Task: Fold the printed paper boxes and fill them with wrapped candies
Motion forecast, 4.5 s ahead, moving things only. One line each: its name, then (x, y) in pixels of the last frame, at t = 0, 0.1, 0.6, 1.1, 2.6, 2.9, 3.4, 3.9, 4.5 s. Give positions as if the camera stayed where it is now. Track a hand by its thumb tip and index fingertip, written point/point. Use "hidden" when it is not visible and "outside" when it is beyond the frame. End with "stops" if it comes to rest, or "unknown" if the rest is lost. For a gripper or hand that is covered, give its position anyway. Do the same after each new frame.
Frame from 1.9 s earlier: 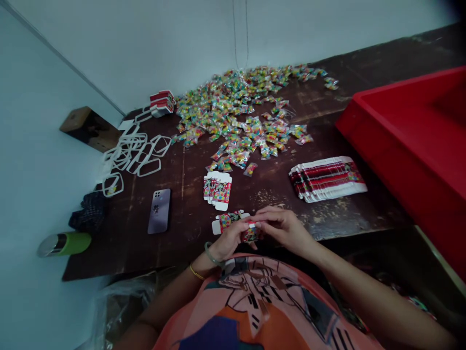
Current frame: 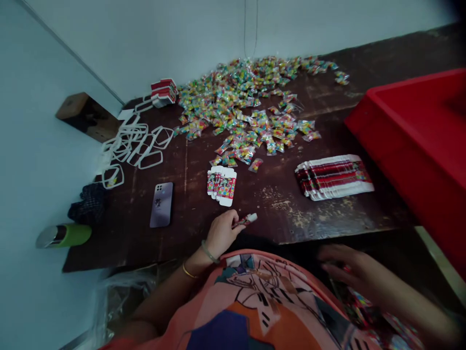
colorful printed paper box: (242, 222) (250, 219) (250, 222) (255, 237) (246, 246) (224, 240) (248, 219) (251, 230) (256, 235)
wrapped candy: (256, 164) (256, 164) (256, 164) (256, 164) (256, 166) (257, 196) (269, 225) (249, 222) hidden
left hand: (245, 227)/(238, 225) (253, 227)/(249, 225) (260, 226)/(257, 218) (264, 232)/(258, 231) (248, 239)/(255, 222) (222, 248)/(224, 239) (257, 231)/(255, 216) (255, 226)/(259, 223) (254, 232)/(262, 228)
right hand: (325, 270)/(321, 263) (281, 241)/(272, 225) (257, 218)/(253, 215) (262, 228)/(262, 223) (253, 187)/(244, 185) (255, 221)/(250, 202) (274, 230)/(266, 219) (256, 220)/(252, 221) (266, 231)/(262, 226)

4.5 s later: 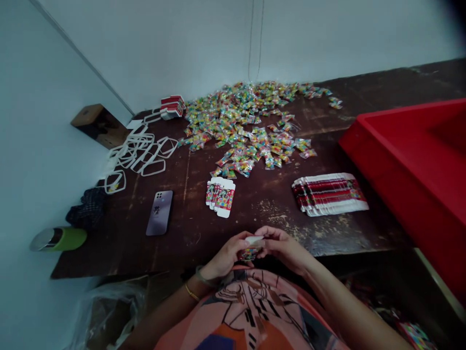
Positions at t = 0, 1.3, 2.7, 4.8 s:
colorful printed paper box: (251, 249) (258, 241) hidden hidden
colorful printed paper box: (225, 198) (225, 198) (224, 202) (246, 251)
left hand: (250, 245)/(258, 242) (263, 239)/(268, 235) (223, 206)/(220, 212) unknown
right hand: (261, 245)/(258, 240) (265, 225)/(258, 225) (269, 242)/(260, 233) (245, 243)/(244, 244)

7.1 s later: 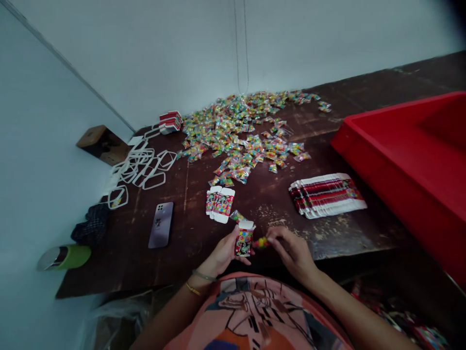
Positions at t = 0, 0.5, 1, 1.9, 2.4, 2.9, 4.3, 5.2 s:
colorful printed paper box: (244, 240) (245, 247) (248, 246) (251, 245) (247, 249) hidden hidden hidden
colorful printed paper box: (224, 204) (224, 204) (224, 204) (224, 204) (224, 204) (223, 205) (244, 258) (257, 268)
left hand: (239, 227)/(253, 236) (238, 232)/(253, 244) (247, 239)/(257, 235) (252, 240)/(261, 234) (253, 238)/(259, 234) (227, 217)/(227, 210) (252, 260)/(254, 254) (257, 261)/(259, 256)
right hand: (271, 239)/(268, 240) (253, 233)/(249, 234) (252, 240)/(249, 233) (257, 238)/(251, 234) (259, 239)/(251, 232) (355, 291)/(351, 282) (246, 244)/(244, 241) (265, 253)/(261, 251)

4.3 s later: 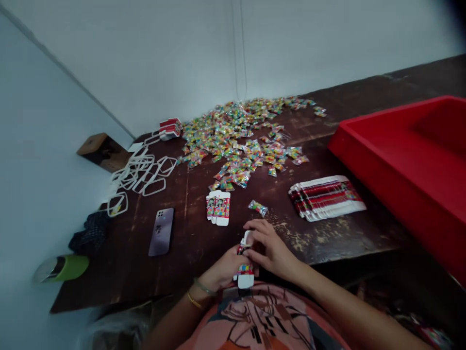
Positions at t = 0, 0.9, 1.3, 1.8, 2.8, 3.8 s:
colorful printed paper box: (246, 262) (260, 272) (254, 274) (253, 278) (250, 248) (245, 245)
wrapped candy: (258, 207) (258, 207) (258, 207) (258, 207) (256, 236) hidden
left hand: (255, 264)/(256, 258) (259, 266)/(262, 260) (254, 257)/(265, 252) (252, 276)/(257, 247) (260, 258)/(258, 241) (239, 234)/(254, 243)
right hand: (248, 248)/(247, 245) (268, 257)/(263, 254) (256, 258)/(254, 263) (258, 271)/(248, 271) (263, 242)/(261, 239) (256, 228)/(252, 225)

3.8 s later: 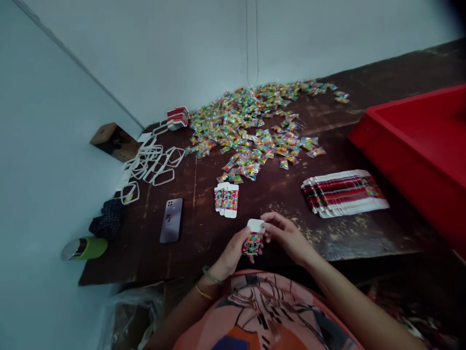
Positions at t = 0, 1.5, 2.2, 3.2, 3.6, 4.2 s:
colorful printed paper box: (231, 200) (237, 204) (252, 261) (261, 270) (258, 269) (228, 235)
left hand: (247, 228)/(262, 237) (235, 209)/(228, 207) (268, 265)/(265, 254) (258, 257)/(259, 233) (257, 263)/(258, 233) (234, 244)/(235, 236)
right hand: (265, 223)/(260, 220) (309, 269)/(304, 261) (255, 254)/(260, 257) (260, 250)/(260, 258) (265, 259)/(253, 257) (268, 216)/(268, 200)

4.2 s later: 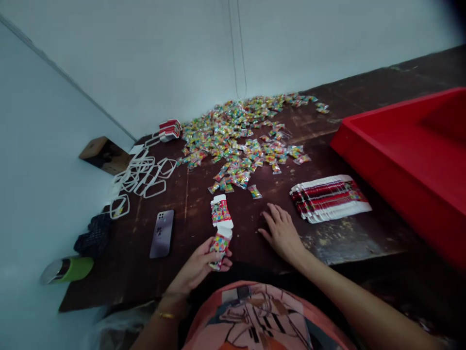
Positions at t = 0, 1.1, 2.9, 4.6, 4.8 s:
colorful printed paper box: (219, 247) (255, 253) hidden hidden hidden
colorful printed paper box: (221, 211) (221, 211) (232, 224) (282, 256) (292, 272)
wrapped candy: (254, 192) (257, 236) hidden hidden hidden
left hand: (225, 257)/(226, 248) (262, 258)/(261, 245) (226, 218)/(221, 218) unknown
right hand: (259, 225)/(259, 209) (255, 228)/(254, 236) (300, 274)/(293, 267) (276, 252)/(274, 241) (287, 270)/(283, 263)

